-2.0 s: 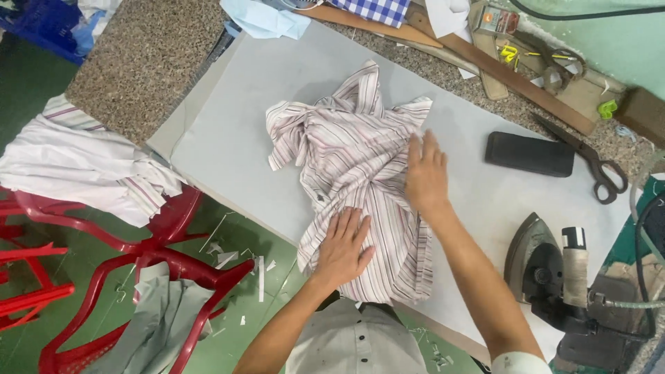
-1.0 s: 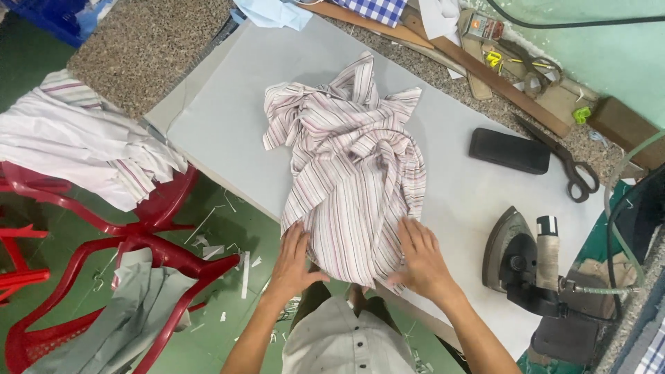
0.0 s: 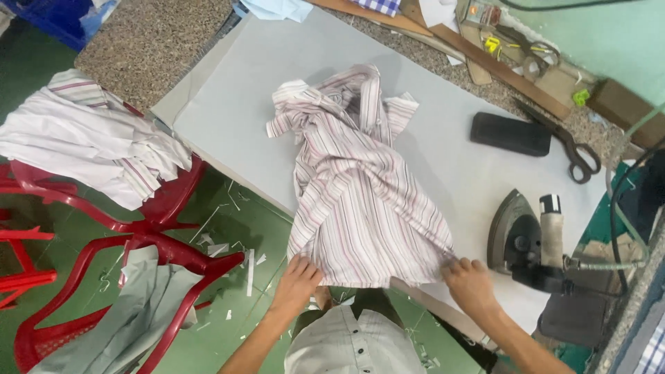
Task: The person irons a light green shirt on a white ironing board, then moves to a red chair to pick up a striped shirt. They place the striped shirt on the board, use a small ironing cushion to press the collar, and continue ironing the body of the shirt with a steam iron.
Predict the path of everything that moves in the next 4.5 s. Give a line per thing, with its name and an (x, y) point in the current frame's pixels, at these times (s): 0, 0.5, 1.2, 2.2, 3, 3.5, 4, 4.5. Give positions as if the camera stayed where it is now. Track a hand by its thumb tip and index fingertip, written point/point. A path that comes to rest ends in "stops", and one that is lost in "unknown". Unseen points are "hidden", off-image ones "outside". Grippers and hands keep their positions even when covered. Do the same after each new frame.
white shirt with pink stripes: (359, 187) (356, 181) (363, 176) (367, 181) (371, 180) (373, 185) (368, 178) (366, 168)
steam iron: (525, 244) (525, 244) (525, 244) (525, 244) (525, 244) (519, 242) (364, 254) (363, 214)
left hand: (308, 280)/(317, 276) (366, 234)/(352, 203) (364, 231)/(360, 200) (359, 203)/(362, 179) (361, 206)/(364, 185) (360, 248)/(369, 224) (343, 202)/(359, 185) (343, 182)/(357, 171)
right hand: (460, 278)/(454, 284) (345, 174)/(346, 177) (393, 194)/(401, 188) (362, 310)/(370, 277) (506, 262)/(554, 250) (529, 227)/(536, 225) (357, 253)/(381, 253) (360, 205)/(378, 212)

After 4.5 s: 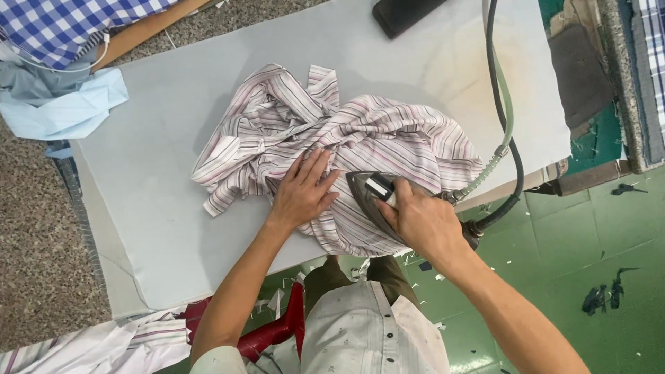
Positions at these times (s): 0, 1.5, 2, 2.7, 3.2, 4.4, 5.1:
white shirt with pink stripes: (343, 158) (371, 178) stops
steam iron: (387, 203) (404, 200) (524, 116) (520, 83) stops
black rectangular pressing block: (405, 12) (405, 12) outside (338, 192) (352, 180) (342, 180) (337, 174)
large tailor's scissors: outside outside outside outside outside (460, 249) (448, 242)
left hand: (340, 193)/(339, 170) (336, 193)/(299, 157) (426, 19)/outside (347, 197)/(315, 183) (377, 177)/(347, 174) (359, 201)/(345, 174) (353, 189)/(340, 168)
right hand: (383, 204)/(399, 190) (399, 213)/(416, 198) (536, 109)/(543, 96) (485, 14)/(462, 5) outside (491, 276)/(469, 268) (474, 269)/(468, 266)

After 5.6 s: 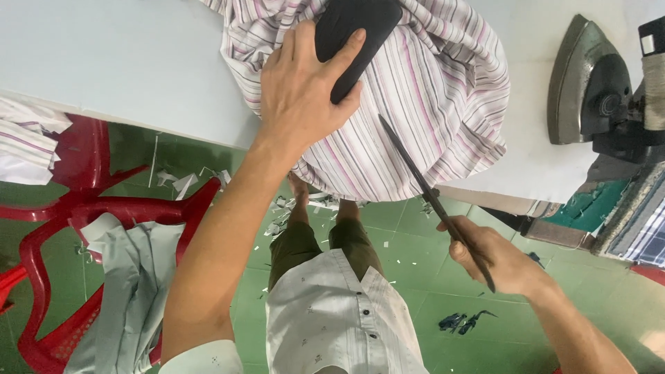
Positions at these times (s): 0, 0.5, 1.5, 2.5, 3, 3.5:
white shirt with pink stripes: (384, 93) (384, 93) (384, 93) (384, 93) (337, 37) (353, 40)
steam iron: (605, 88) (605, 88) (605, 88) (636, 74) (651, 95) (651, 95)
black rectangular pressing block: (353, 39) (353, 41) (355, 25) outside stops
large tailor's scissors: (436, 205) (426, 201) outside outside stops
left hand: (357, 79)/(360, 30) (356, 76)/(360, 26) (356, 82)/(365, 27) outside (468, 106)/(581, 47) (331, 206)/(372, 190)
right hand: (453, 247)/(433, 234) (438, 243)/(420, 236) outside outside (510, 120)/(517, 107) (618, 46)/(636, 23)

